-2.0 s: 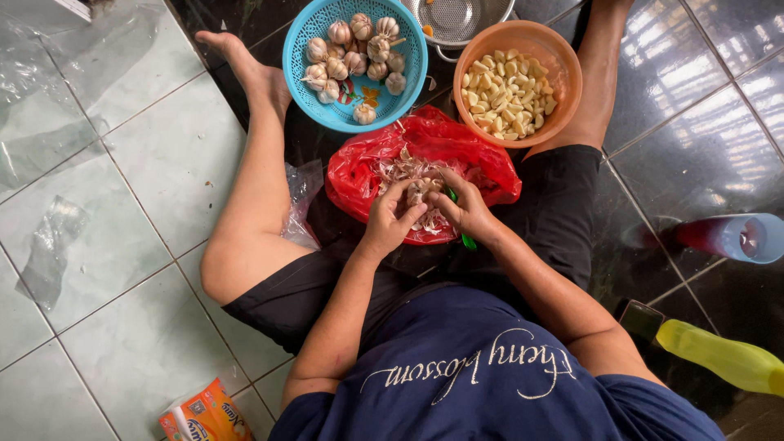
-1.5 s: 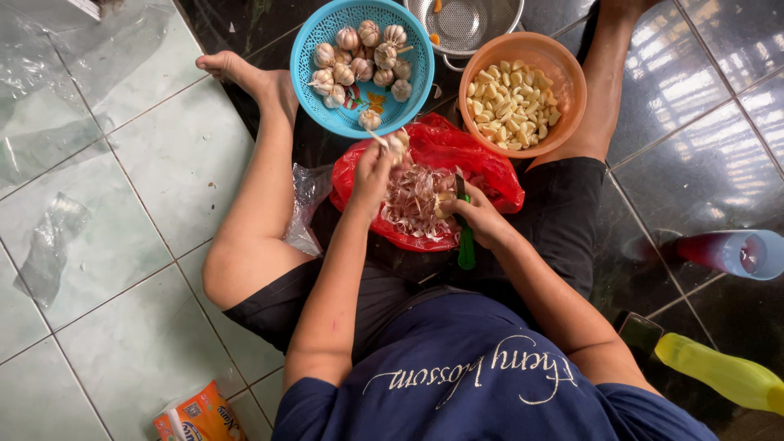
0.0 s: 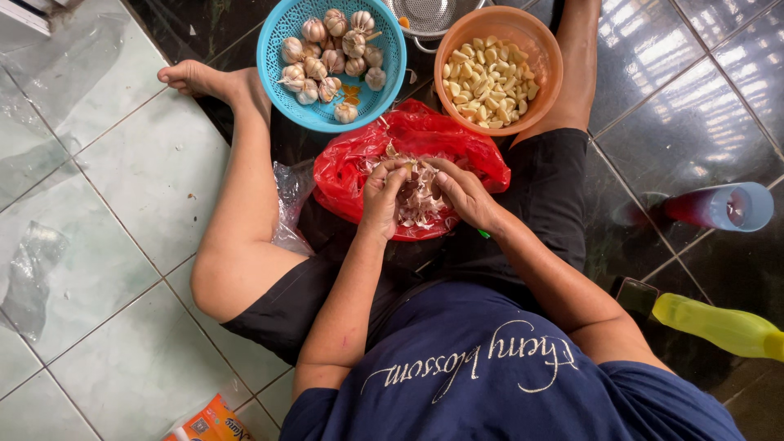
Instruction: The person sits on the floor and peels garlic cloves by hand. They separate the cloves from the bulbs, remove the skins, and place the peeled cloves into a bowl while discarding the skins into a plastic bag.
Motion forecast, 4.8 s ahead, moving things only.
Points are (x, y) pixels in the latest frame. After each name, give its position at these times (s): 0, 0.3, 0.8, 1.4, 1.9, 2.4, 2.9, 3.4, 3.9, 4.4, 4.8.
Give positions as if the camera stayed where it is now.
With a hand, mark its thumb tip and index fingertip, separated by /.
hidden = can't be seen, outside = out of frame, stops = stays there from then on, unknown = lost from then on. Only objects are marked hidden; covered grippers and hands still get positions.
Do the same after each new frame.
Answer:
green-handled knife: (473, 223) (449, 185) (447, 181) (444, 177) (442, 185) (464, 202) (444, 184) (475, 202) (435, 185) (456, 211) (445, 202)
handful of garlic cloves: (410, 173) (414, 176) (407, 174) (392, 175) (407, 172) (407, 180) (409, 175) (397, 183) (400, 175) (406, 183) (396, 174)
left hand: (404, 168)/(403, 162) (412, 170)/(411, 168) (407, 171)/(404, 169) (392, 166)/(390, 166) (408, 170)/(406, 169) (416, 181)/(410, 174) (411, 175)/(410, 174) (407, 178)/(407, 174) (399, 173)/(401, 168) (407, 179)/(408, 172) (394, 173)/(398, 168)
right hand: (440, 173)/(423, 163) (417, 176)/(417, 162) (434, 178)/(421, 156) (435, 176)/(431, 166) (426, 182)/(416, 160) (422, 171)/(421, 168) (425, 182)/(417, 162) (440, 147)/(428, 142) (422, 186)/(410, 169) (421, 169)/(417, 167) (427, 180)/(408, 161)

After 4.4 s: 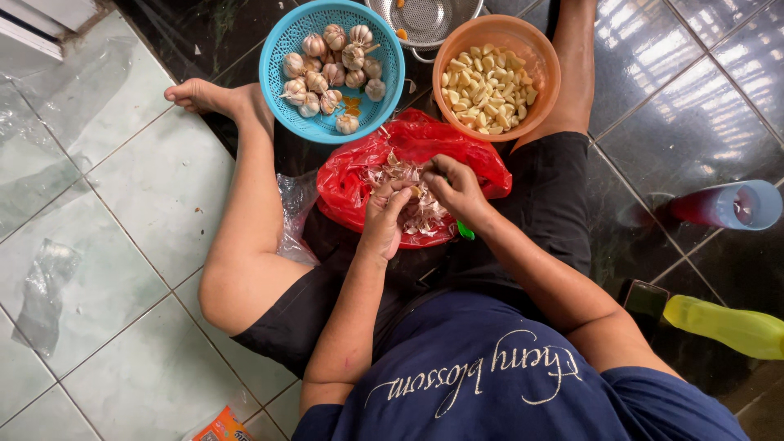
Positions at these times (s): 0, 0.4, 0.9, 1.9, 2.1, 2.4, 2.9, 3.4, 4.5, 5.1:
green-handled knife: (458, 218) (447, 209) (433, 196) (438, 197) (439, 197) (441, 198) (466, 230) (467, 238) hidden (475, 226)
right hand: (423, 177)/(418, 175) (428, 188)/(409, 170) (415, 196)/(404, 176) (431, 172)/(421, 159) (429, 186)/(416, 166) (422, 196)/(411, 184) (425, 191)/(415, 171) (423, 196)/(412, 186) (424, 195)/(413, 174) (434, 176)/(425, 162)

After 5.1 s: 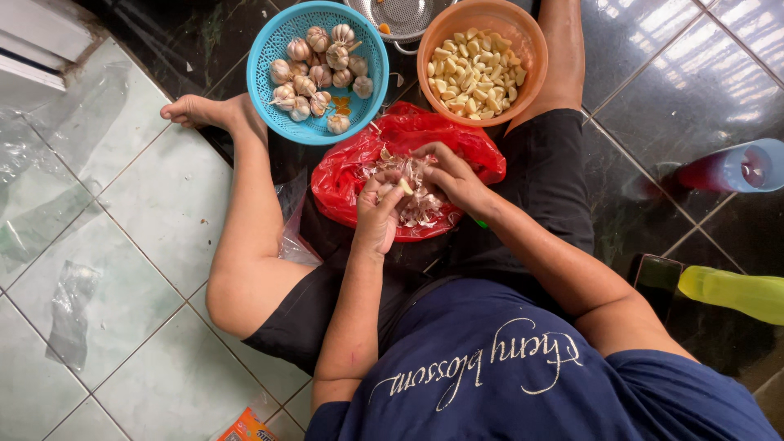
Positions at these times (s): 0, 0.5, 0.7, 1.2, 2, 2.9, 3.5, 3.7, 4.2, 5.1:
green-handled knife: (470, 214) (467, 230) (462, 226) hidden hidden (444, 199) (472, 223) (464, 217) (466, 211) (468, 202)
handful of garlic cloves: (401, 186) (392, 183) (387, 184) (386, 185) (395, 186) (392, 188) (396, 184) (395, 182) (381, 173) (411, 165)
left hand: (403, 186)/(397, 176) (394, 184)/(389, 172) (400, 184)/(390, 173) (395, 184)/(386, 175) (403, 187)/(397, 176) (402, 185)/(395, 174) (393, 182)/(392, 175) (392, 180)/(395, 172) (380, 168)/(379, 174) (416, 167)/(408, 158)
right hand: (425, 168)/(415, 154) (418, 187)/(406, 181) (417, 185)/(405, 179) (413, 193)/(402, 185) (419, 182)/(408, 174) (416, 187)/(405, 176) (422, 179)/(412, 169) (428, 173)/(414, 161) (422, 198)/(414, 188) (424, 170)/(420, 151)

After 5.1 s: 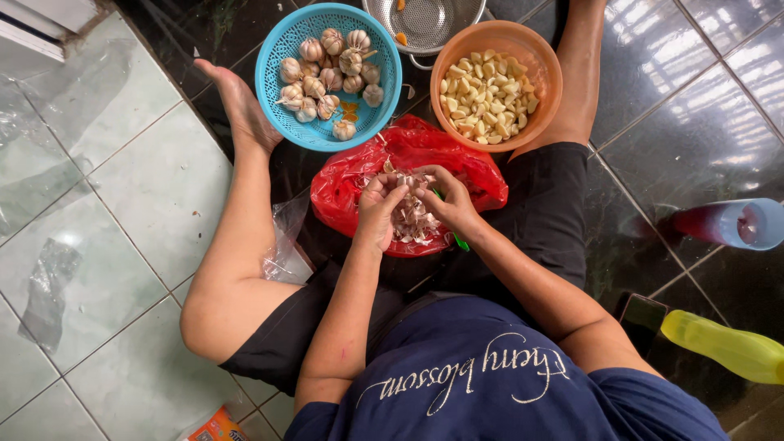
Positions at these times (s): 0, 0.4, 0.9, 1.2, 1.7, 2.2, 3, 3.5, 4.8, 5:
green-handled knife: (453, 228) (441, 215) (446, 217) (461, 234) (448, 234) (463, 238) (446, 232) (435, 228) (452, 239) (447, 237)
handful of garlic cloves: (402, 184) (397, 183) (395, 192) (386, 184) (377, 190) (382, 183) stops
left hand: (407, 186)/(400, 175) (407, 186)/(399, 177) (413, 191)/(405, 186) (396, 183)/(395, 176) (391, 184)/(385, 177) (384, 181)/(381, 174) (388, 185)/(383, 177) (392, 182)/(387, 177) (385, 183)/(381, 175) (390, 184)/(388, 172)
right hand: (413, 190)/(412, 171) (412, 184)/(412, 182) (410, 188)/(408, 182) (415, 190)/(410, 165) (424, 220)/(423, 217) (425, 196)/(412, 183) (401, 198)/(391, 181) (410, 180)/(400, 166) (411, 193)/(404, 180) (404, 200)/(393, 188)

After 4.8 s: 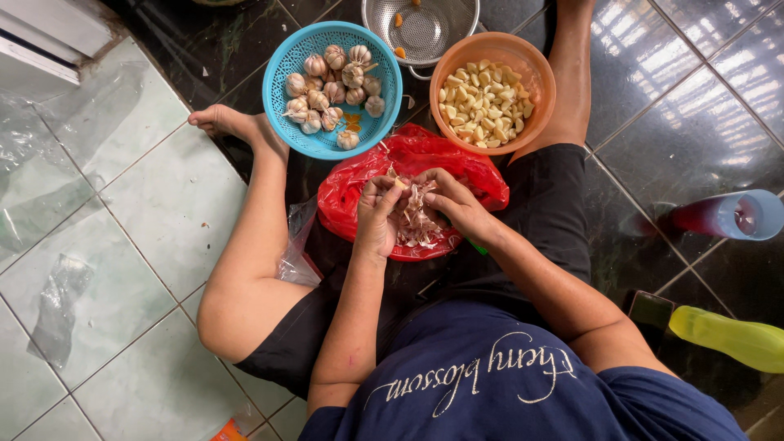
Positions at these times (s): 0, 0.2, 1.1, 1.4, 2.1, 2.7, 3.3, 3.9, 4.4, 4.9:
green-handled knife: (468, 238) (464, 236) (470, 240) (469, 240) (433, 202) (435, 205) (434, 206) (438, 198) (432, 205) (436, 197)
left hand: (398, 187)/(393, 180) (404, 188)/(401, 176) (410, 197)/(403, 190) (411, 194)/(404, 189) (409, 193)/(402, 187) stops

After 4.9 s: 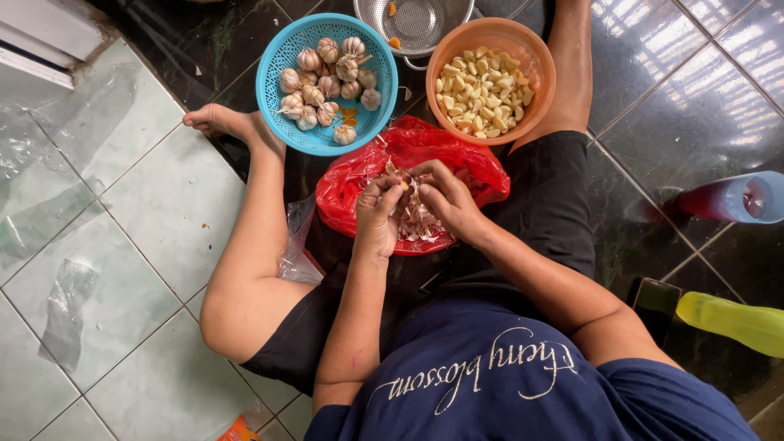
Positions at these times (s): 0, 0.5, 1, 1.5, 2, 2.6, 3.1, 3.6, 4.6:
green-handled knife: (434, 191) (430, 203) (464, 217) (467, 224) (430, 198) (428, 194) (461, 230) stops
right hand: (421, 182)/(409, 171) (409, 203)/(399, 184) (407, 202)/(401, 184) (432, 170)/(421, 159) (414, 197)/(400, 173) (414, 193)/(401, 177) (422, 186)/(411, 179) (420, 188)/(409, 182) (419, 194)/(406, 174)

